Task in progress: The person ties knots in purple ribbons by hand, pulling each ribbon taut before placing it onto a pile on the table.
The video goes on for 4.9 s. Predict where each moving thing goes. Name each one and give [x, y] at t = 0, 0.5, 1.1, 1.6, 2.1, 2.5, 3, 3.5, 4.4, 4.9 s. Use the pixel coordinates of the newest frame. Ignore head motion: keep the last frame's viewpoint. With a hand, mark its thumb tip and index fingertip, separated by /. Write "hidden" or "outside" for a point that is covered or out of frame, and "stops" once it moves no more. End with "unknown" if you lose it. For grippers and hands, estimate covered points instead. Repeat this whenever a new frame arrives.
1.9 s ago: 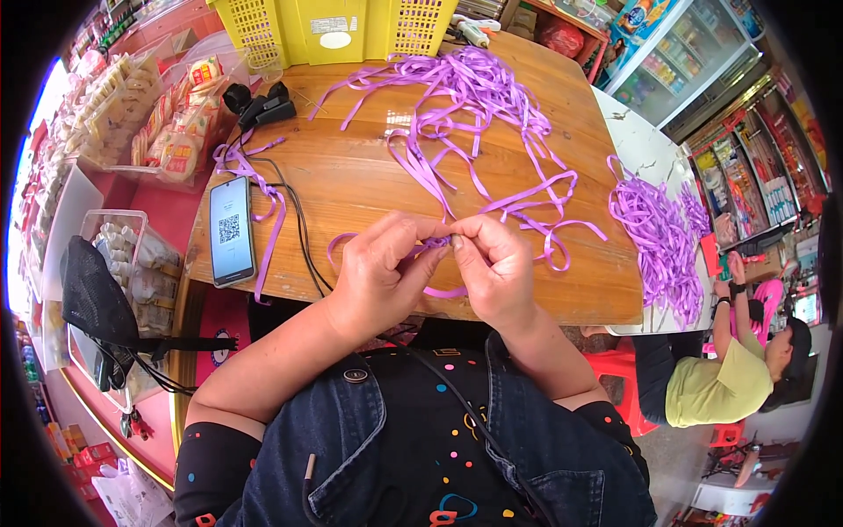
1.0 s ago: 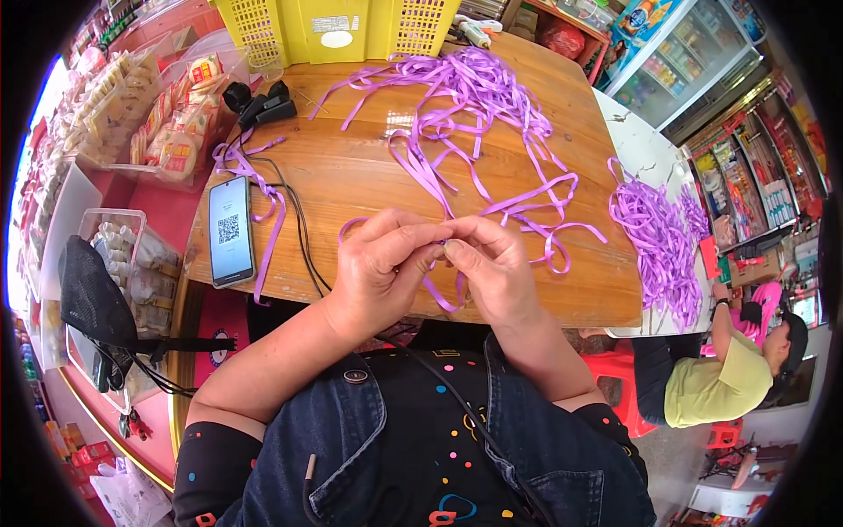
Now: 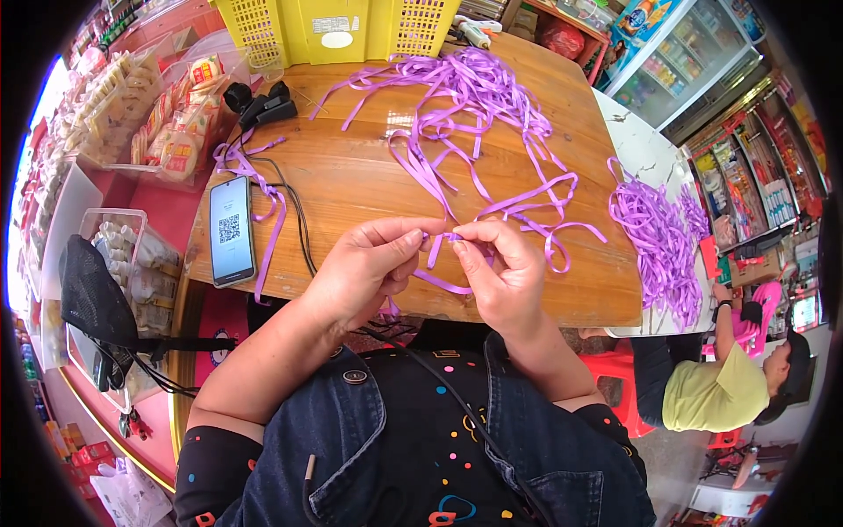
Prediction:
left hand: [422, 236]/[443, 229] [422, 238]/[427, 233] [425, 242]/[432, 233] [431, 241]/[439, 233] [425, 239]/[430, 231] [429, 238]/[436, 231] [432, 246]/[439, 235] [432, 255]/[436, 242] [432, 253]/[438, 248] [430, 258]/[433, 250]
right hand: [458, 244]/[457, 235] [453, 245]/[455, 238] [450, 245]/[450, 236] [452, 245]/[454, 235] [452, 243]/[454, 233] [451, 243]/[453, 237] [449, 253]/[451, 248] stops

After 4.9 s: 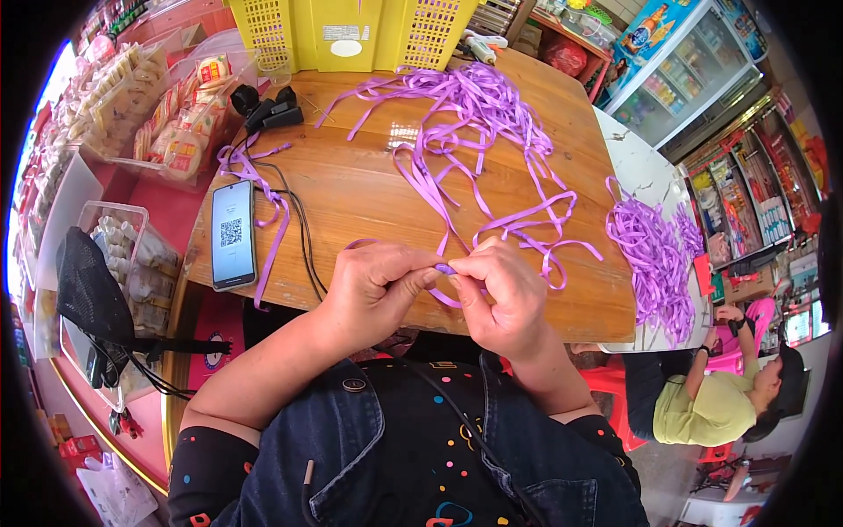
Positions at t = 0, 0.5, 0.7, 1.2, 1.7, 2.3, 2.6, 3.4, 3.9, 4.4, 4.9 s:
purple ribbon: [445, 269] [449, 282] [449, 282] [449, 284] [446, 282] [446, 293] [442, 267] [630, 225] [600, 225] stops
purple ribbon: [539, 245] [539, 245] [539, 245] [539, 245] [539, 245] [539, 245] [539, 245] [539, 245] [530, 201] [434, 254] [437, 198]
purple ribbon: [529, 211] [529, 211] [529, 211] [529, 211] [529, 211] [529, 211] [529, 211] [529, 211] [497, 266] [482, 191] [475, 188]
left hand: [433, 272]/[436, 264] [440, 284]/[444, 275] [440, 283]/[444, 274] [442, 288]/[448, 280] [440, 290]/[439, 291] [443, 298]/[436, 307] [421, 248]/[427, 274] [398, 248]/[408, 236] [441, 289]/[442, 286] [368, 187]/[388, 202] [299, 124]/[318, 131]
right hand: [456, 271]/[460, 265] [461, 282]/[464, 277] [460, 280]/[464, 278] [454, 282]/[460, 277] [454, 283]/[459, 279] [451, 291]/[456, 289] [465, 268]/[455, 249] [646, 220]/[650, 214] [532, 221]/[535, 223] [468, 273]/[459, 262] [548, 233]/[538, 223]

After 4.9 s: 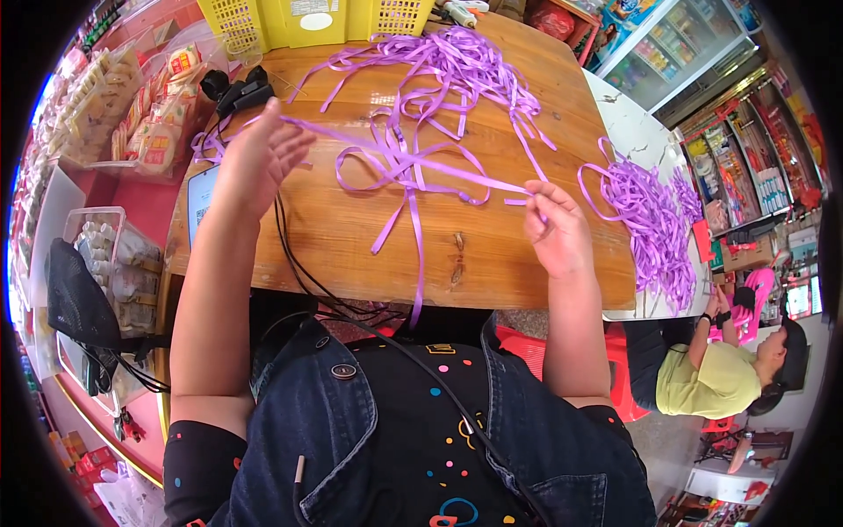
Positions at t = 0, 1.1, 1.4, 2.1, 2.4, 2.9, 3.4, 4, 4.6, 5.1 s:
purple ribbon: [408, 158] [379, 192] [360, 218] [379, 209] [367, 183] [338, 189] [308, 195] [296, 205] [310, 197] [329, 193]
purple ribbon: [454, 148] [452, 192] [458, 194] [434, 106] stops
left hand: [267, 99]/[289, 104] [405, 248]/[410, 254] [263, 154]/[293, 166] [337, 170]/[362, 175] [397, 204]/[408, 209] [397, 227]/[401, 223] [413, 236]/[418, 223] [412, 240]/[417, 241] [410, 232]/[412, 233] [415, 243]/[417, 242]
right hand: [540, 195]/[529, 185] [471, 347]/[470, 342] [470, 202]/[476, 190] [598, 239]/[576, 194] [518, 336]/[505, 331] [434, 222]/[432, 214] [430, 226]/[423, 216] [427, 233]/[426, 228] [433, 231]/[432, 224] [431, 237]/[431, 233]

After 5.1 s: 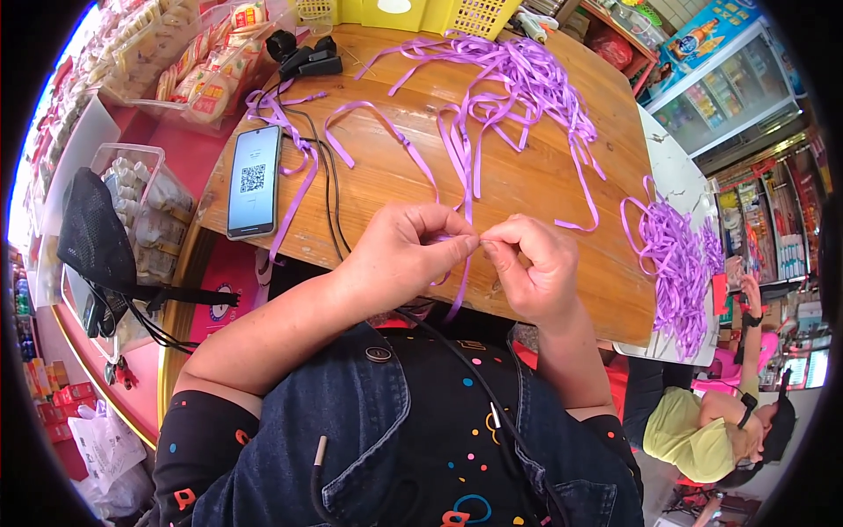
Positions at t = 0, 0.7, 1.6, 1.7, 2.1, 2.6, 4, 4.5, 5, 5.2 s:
left hand: [473, 245]/[473, 245] [475, 248]/[475, 251] [472, 242]/[471, 248] [470, 245]/[467, 249] [471, 232]/[473, 223] [462, 249]/[458, 233] [461, 241]/[459, 235] [462, 237]/[461, 228] [460, 233]/[457, 228] [458, 232]/[456, 231]
right hand: [488, 242]/[491, 239] [490, 244]/[491, 249] [490, 239]/[498, 245] [491, 238]/[500, 247] [478, 231]/[479, 235] [483, 239]/[484, 229] [483, 220]/[475, 248] [486, 228]/[480, 260] [474, 235]/[467, 240] [472, 237]/[473, 239]

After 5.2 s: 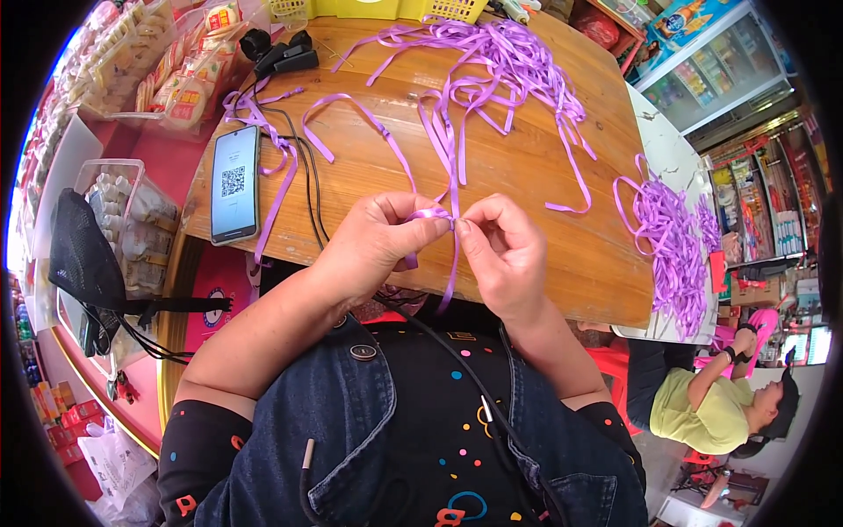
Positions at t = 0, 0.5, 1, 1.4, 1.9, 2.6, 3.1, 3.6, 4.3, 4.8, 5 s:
purple ribbon: [410, 175] [408, 176] [401, 176] [399, 175] stops
right hand: [457, 226]/[459, 228] [462, 225]/[463, 217] [466, 222]/[468, 221] [466, 221]/[469, 219] [457, 227]/[465, 218] [472, 219]/[474, 217] [465, 227]/[472, 223] [470, 224]/[472, 222] [481, 226]/[487, 222] [475, 230]/[477, 222] [482, 225]/[482, 219]

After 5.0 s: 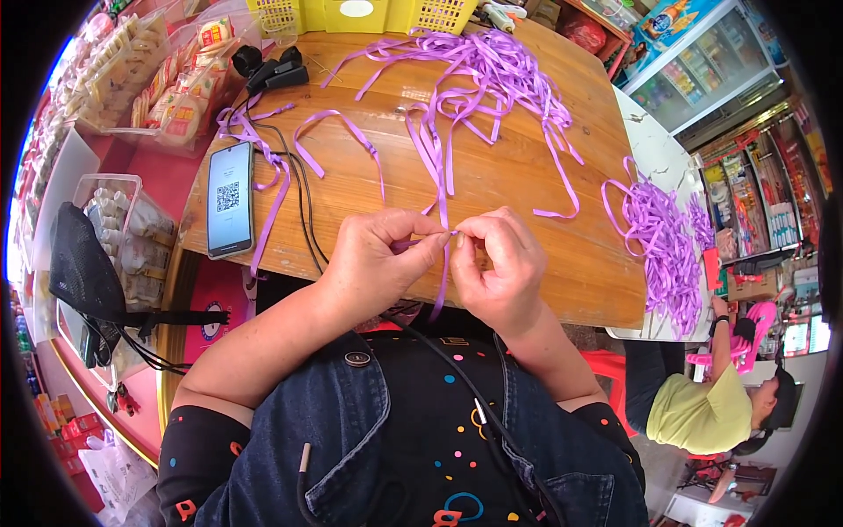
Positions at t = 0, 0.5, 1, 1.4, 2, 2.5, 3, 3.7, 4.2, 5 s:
purple ribbon: [382, 186] [399, 233] [409, 159] [404, 212] [442, 228] [446, 201] [408, 209] [446, 227] [445, 227] [420, 238]
left hand: [443, 239]/[439, 239] [370, 150]/[381, 153] [246, 86]/[254, 79] [477, 256]/[471, 200] [432, 220]/[431, 223] [425, 224]/[435, 191] [479, 265]/[487, 232] [439, 223]/[437, 229] [437, 219]/[437, 225] [449, 241]/[453, 233]
right hand: [469, 233]/[467, 228] [419, 291]/[403, 274] [566, 195]/[549, 181] [458, 263]/[446, 240] [471, 243]/[464, 214] [508, 215]/[502, 212] [455, 257]/[465, 248] [474, 238]/[468, 221] [466, 233]/[464, 220] [467, 229]/[472, 237]

